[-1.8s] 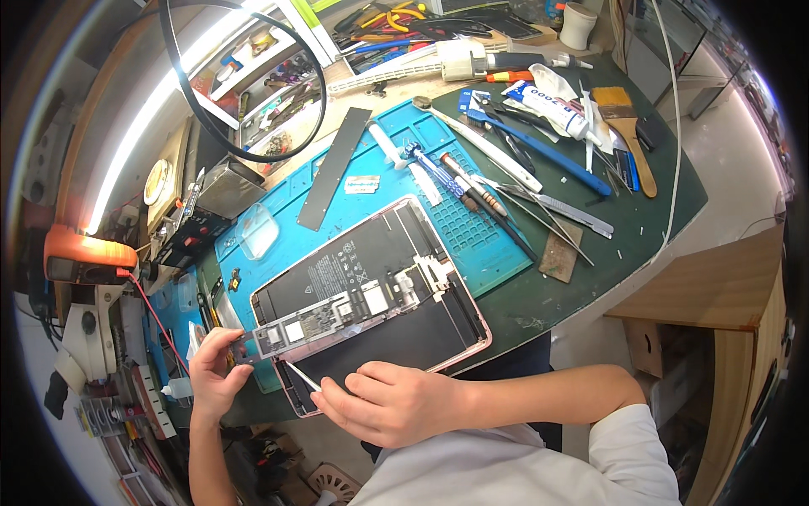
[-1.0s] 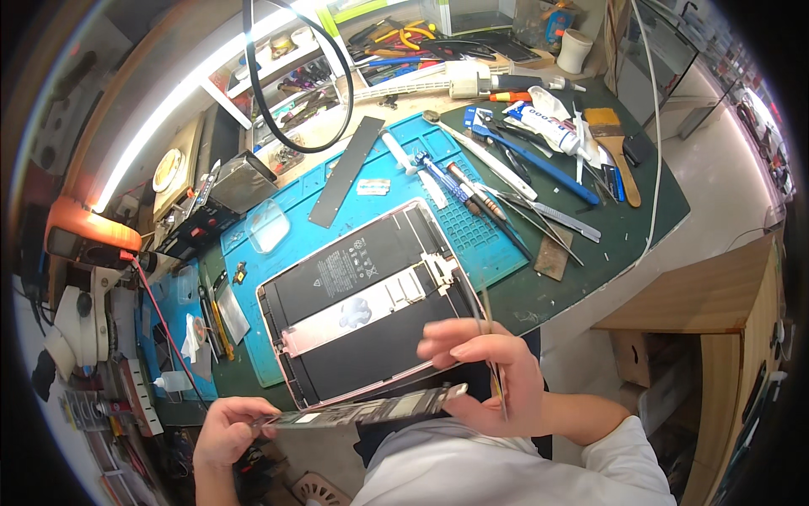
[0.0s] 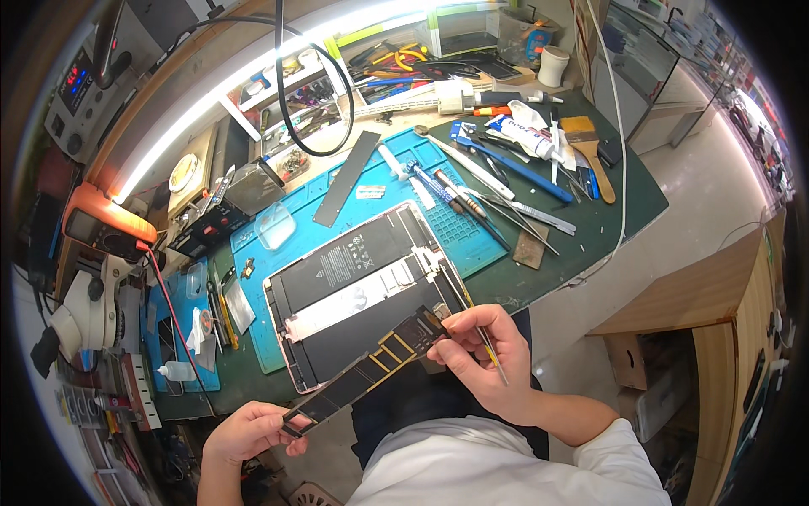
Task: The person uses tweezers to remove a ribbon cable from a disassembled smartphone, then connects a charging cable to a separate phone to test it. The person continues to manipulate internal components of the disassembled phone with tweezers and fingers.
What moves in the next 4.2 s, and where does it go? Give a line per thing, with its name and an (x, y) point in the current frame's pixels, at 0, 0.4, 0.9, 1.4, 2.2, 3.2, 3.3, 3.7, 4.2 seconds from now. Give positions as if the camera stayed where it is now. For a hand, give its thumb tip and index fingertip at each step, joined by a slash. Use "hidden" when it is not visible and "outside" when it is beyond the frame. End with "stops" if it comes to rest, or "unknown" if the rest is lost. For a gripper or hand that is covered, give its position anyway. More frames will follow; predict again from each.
long narrow logic board: (368, 371) (368, 372) (372, 381) (376, 387) (401, 392) (388, 361) (387, 362) (390, 358) (401, 359)
metal tweezers with yellow grip: (482, 331) (484, 331) (492, 343) (499, 349) (521, 347) (514, 320) (515, 320) (517, 316) (525, 317)
left hand: (274, 418)/(303, 423) (274, 418)/(304, 424) (280, 419)/(307, 428) (292, 430)/(316, 427) (316, 426)/(339, 421) (310, 402)/(323, 384) (310, 401)/(324, 384) (310, 393)/(328, 387) (313, 388)/(332, 392)
right hand: (440, 350)/(450, 328) (444, 348)/(455, 329) (450, 354)/(460, 336) (459, 358)/(468, 342) (477, 364)/(496, 344) (477, 339)/(492, 320) (478, 339)/(493, 320) (480, 333)/(495, 316) (485, 338)/(503, 320)

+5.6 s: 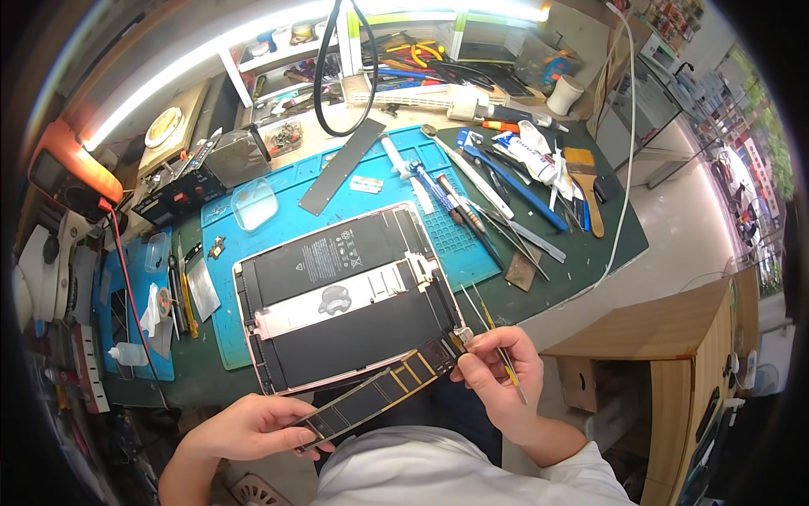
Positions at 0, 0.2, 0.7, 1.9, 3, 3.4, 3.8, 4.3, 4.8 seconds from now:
long narrow logic board: (382, 392) (380, 390) (375, 392) (373, 389) (374, 412) (372, 421) (369, 391) (355, 386) (329, 358)
metal tweezers with yellow grip: (498, 345) (498, 347) (497, 350) (497, 350) (491, 357) (502, 375) (514, 348) (494, 337) (499, 333)
left hand: (308, 436)/(326, 425) (304, 433)/(321, 420) (299, 433)/(316, 422) (292, 430)/(310, 416) (286, 426)/(308, 421) (283, 429)/(307, 422) (288, 436)/(292, 390) (288, 433)/(292, 380) (260, 403)/(254, 362)
right hand: (461, 364)/(474, 345) (461, 364)/(475, 347) (460, 366)/(471, 350) (460, 362)/(470, 349) (448, 386)/(464, 362) (450, 414)/(472, 391) (443, 394)/(481, 358) (440, 376)/(464, 339) (460, 352)/(472, 323)

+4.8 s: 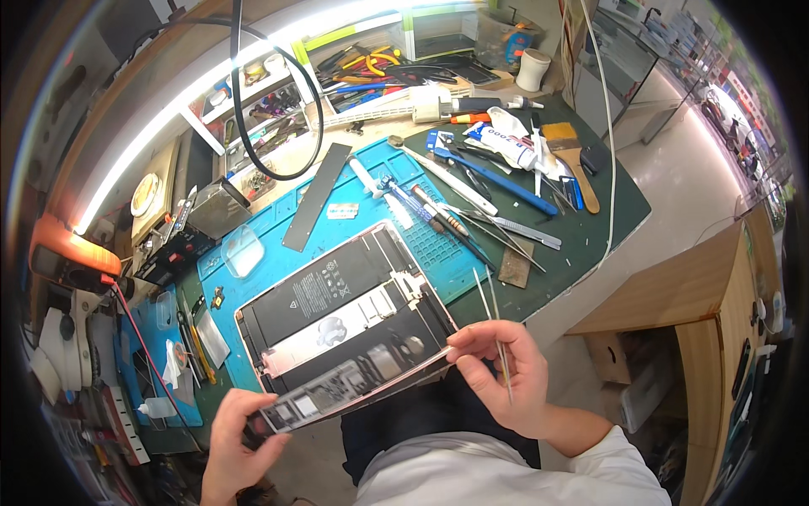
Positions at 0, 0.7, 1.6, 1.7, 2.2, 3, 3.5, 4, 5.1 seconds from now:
long narrow logic board: (339, 385) (301, 354) (320, 342) (322, 341) (326, 336) (331, 332) (331, 330) (332, 329) (340, 305)
metal tweezers with yellow grip: (498, 338) (525, 292) (506, 289) (505, 289) (503, 291) (500, 295) (499, 295) (486, 300) (449, 290)
left hand: (282, 436)/(269, 399) (253, 403)/(244, 365) (272, 386)/(267, 344) (276, 386)/(271, 344) (281, 382)/(276, 340) (285, 382)/(280, 337) (286, 379)/(281, 334) (291, 378)/(284, 336) (280, 358)/(278, 326)
right hand: (461, 362)/(467, 332) (490, 306)/(498, 283) (474, 306)/(480, 289) (474, 306)/(480, 289) (469, 308)/(477, 290) (470, 308)/(476, 293) (466, 309)/(474, 292) (462, 311)/(465, 294) (437, 312)/(437, 294)

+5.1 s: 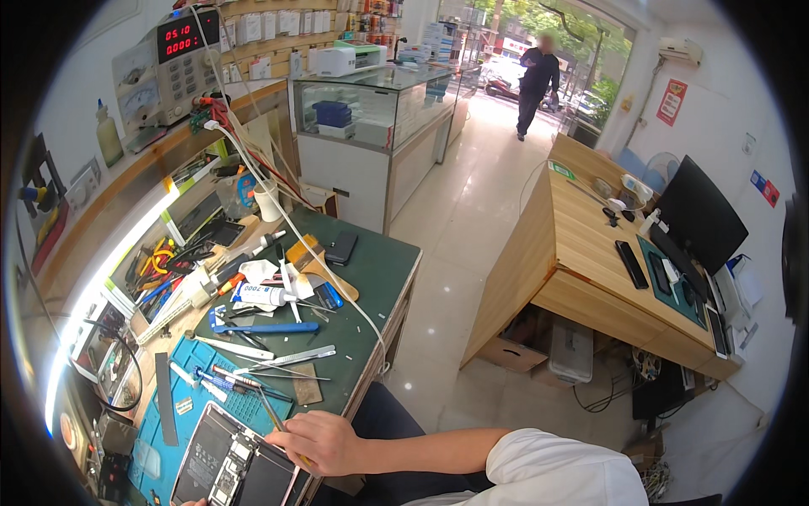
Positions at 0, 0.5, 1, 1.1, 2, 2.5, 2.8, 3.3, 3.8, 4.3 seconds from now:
long narrow logic board: (233, 469) (229, 482) (233, 487) (232, 491) (221, 502) stops
metal tweezers with yellow grip: (281, 426) (273, 422) (277, 465) (259, 482) (229, 481) (225, 480) (226, 481) stops
left hand: outside/(203, 502) outside/(202, 502) outside outside outside outside outside stops
right hand: (287, 445)/(270, 435) (285, 446)/(268, 433) (280, 483)/(260, 482) (269, 497)/(245, 497) (248, 498)/(223, 491) (245, 495)/(212, 490) (245, 494)/(212, 491) (245, 494)/(219, 494) stops

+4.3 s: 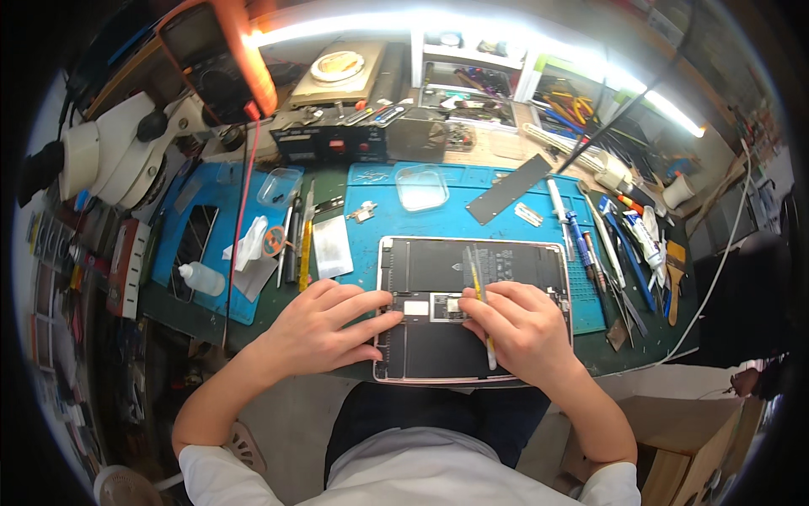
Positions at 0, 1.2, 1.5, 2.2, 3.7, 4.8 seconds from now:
long narrow logic board: (464, 307) (490, 305) stops
metal tweezers with yellow grip: (482, 305) (572, 339) (572, 341) (567, 347) hidden hidden
left hand: (378, 358)/(397, 317) (447, 399)/(464, 316) (463, 398)/(472, 313) (523, 390)/(521, 306) (415, 366)/(421, 310) (428, 368)/(409, 285)
right hand: (473, 325)/(468, 303) (545, 347)/(562, 326) (547, 348)/(559, 330) (547, 351)/(557, 332) (576, 306)/(598, 276) (741, 296)/(742, 286)

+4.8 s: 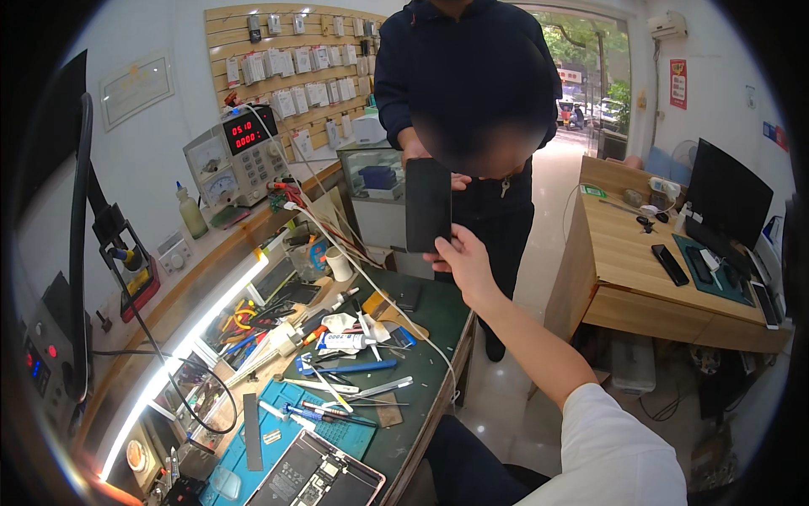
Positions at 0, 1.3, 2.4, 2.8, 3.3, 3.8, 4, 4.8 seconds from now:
smartphone with blue gradient back: (429, 206) (243, 441) (237, 419) stops
left hand: outside (272, 484)/(263, 463) (252, 491)/(208, 468) stops
right hand: (436, 237)/(432, 229) (273, 402)/(267, 387) (288, 382)/(258, 404) stops

